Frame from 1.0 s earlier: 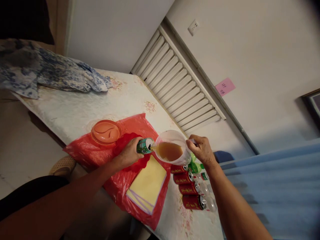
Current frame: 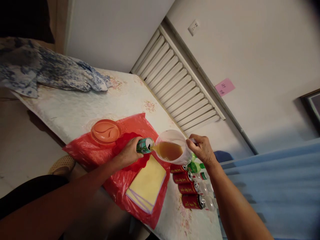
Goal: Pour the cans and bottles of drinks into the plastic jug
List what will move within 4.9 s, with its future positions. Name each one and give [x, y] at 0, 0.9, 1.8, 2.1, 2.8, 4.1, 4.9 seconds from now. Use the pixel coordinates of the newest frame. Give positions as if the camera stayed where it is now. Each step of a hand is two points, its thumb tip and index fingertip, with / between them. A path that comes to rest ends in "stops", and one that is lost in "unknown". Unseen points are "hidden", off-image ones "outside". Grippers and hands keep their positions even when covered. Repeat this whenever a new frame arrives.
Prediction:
clear plastic jug: [171, 147] [171, 148] [170, 148] [172, 147] [168, 127] [153, 116] [147, 140]
green can: [145, 146] [145, 146] [144, 147] [145, 147] [146, 151] hidden [152, 182]
left hand: [141, 154]/[144, 140] [141, 154]/[144, 140] [140, 155]/[144, 142] [140, 156]/[144, 142] [142, 161]/[146, 146] unknown
right hand: [188, 141]/[192, 148] [187, 141]/[192, 148] [187, 141]/[191, 148] [190, 139]/[195, 147] [188, 126]/[189, 134] [174, 117]/[174, 124] [168, 143]/[169, 150]

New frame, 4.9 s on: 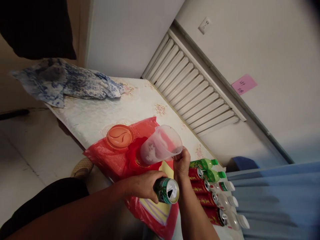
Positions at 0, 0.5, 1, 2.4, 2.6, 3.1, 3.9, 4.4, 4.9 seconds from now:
green can: [166, 191] [171, 185] [175, 185] outside outside outside [230, 239] [225, 236] [225, 236]
left hand: [156, 206]/[169, 183] [162, 197]/[173, 177] [165, 194]/[174, 177] [169, 189]/[167, 185] stops
right hand: [181, 148]/[183, 156] [183, 174]/[184, 169] [168, 196]/[175, 178] [209, 239]/[216, 226] outside/[221, 231] outside/[226, 231] [218, 237]/[225, 230] [212, 233]/[218, 231] [213, 233]/[217, 231]

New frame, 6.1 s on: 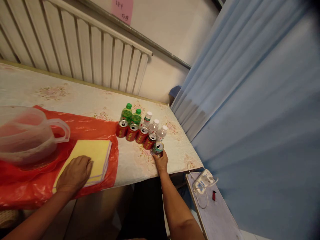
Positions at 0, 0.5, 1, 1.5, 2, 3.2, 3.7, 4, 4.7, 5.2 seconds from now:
green can: [158, 149] [158, 149] [158, 149] [156, 150] [156, 150] [156, 150] [156, 150] [156, 150] [158, 150] [141, 155]
left hand: [92, 162]/[91, 162] [92, 162]/[91, 162] [92, 162]/[92, 162] [91, 162]/[90, 163] [88, 159]/[82, 147] [86, 161]/[82, 146] [86, 161]/[82, 147] [87, 162]/[90, 155] [82, 166]/[82, 164] [80, 167]/[83, 167]
right hand: [155, 154]/[158, 150] [155, 154]/[159, 149] [155, 154]/[159, 149] [156, 161]/[159, 157] [120, 161]/[124, 146] [116, 161]/[121, 144] [115, 161]/[120, 144] [134, 163]/[134, 153] [153, 152]/[159, 145] [138, 158]/[145, 148]

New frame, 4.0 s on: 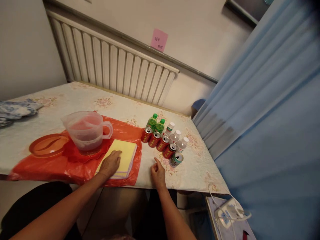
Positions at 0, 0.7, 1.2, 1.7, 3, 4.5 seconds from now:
green can: [176, 159] [177, 160] [163, 160] [123, 122] [97, 115] [98, 118]
left hand: [119, 157]/[121, 152] [115, 159]/[116, 158] [115, 160]/[116, 161] [112, 161]/[115, 162] stops
right hand: [154, 167]/[155, 158] [173, 161]/[179, 156] [159, 163]/[165, 155] [117, 128]/[122, 117] [94, 112]/[83, 108] [87, 116]/[79, 113]

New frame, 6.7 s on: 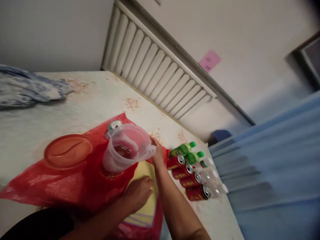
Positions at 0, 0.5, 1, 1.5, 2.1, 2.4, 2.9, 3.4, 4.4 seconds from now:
red can with black rim: [198, 193] [198, 193] [200, 193] [199, 195] [179, 161] [163, 142] [156, 135] [155, 131] [150, 133]
right hand: [145, 145]/[147, 138] [195, 203]/[199, 202] [195, 195]/[200, 194] [193, 196]/[197, 195] [175, 167]/[183, 154] [166, 149]/[169, 133] [166, 134]/[159, 123] [169, 130]/[155, 119] [160, 130]/[149, 122]

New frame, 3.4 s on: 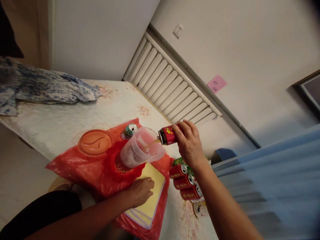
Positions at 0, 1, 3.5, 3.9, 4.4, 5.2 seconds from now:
red can with black rim: [169, 135] [165, 135] [141, 124] stops
red can with silver top: [190, 193] [190, 193] [190, 193] [190, 193] [194, 191] [188, 173]
right hand: [180, 135]/[171, 125] [174, 134]/[166, 126] [155, 142]/[156, 139] [182, 199]/[185, 195] [189, 190]/[195, 189] [182, 175]/[190, 167]

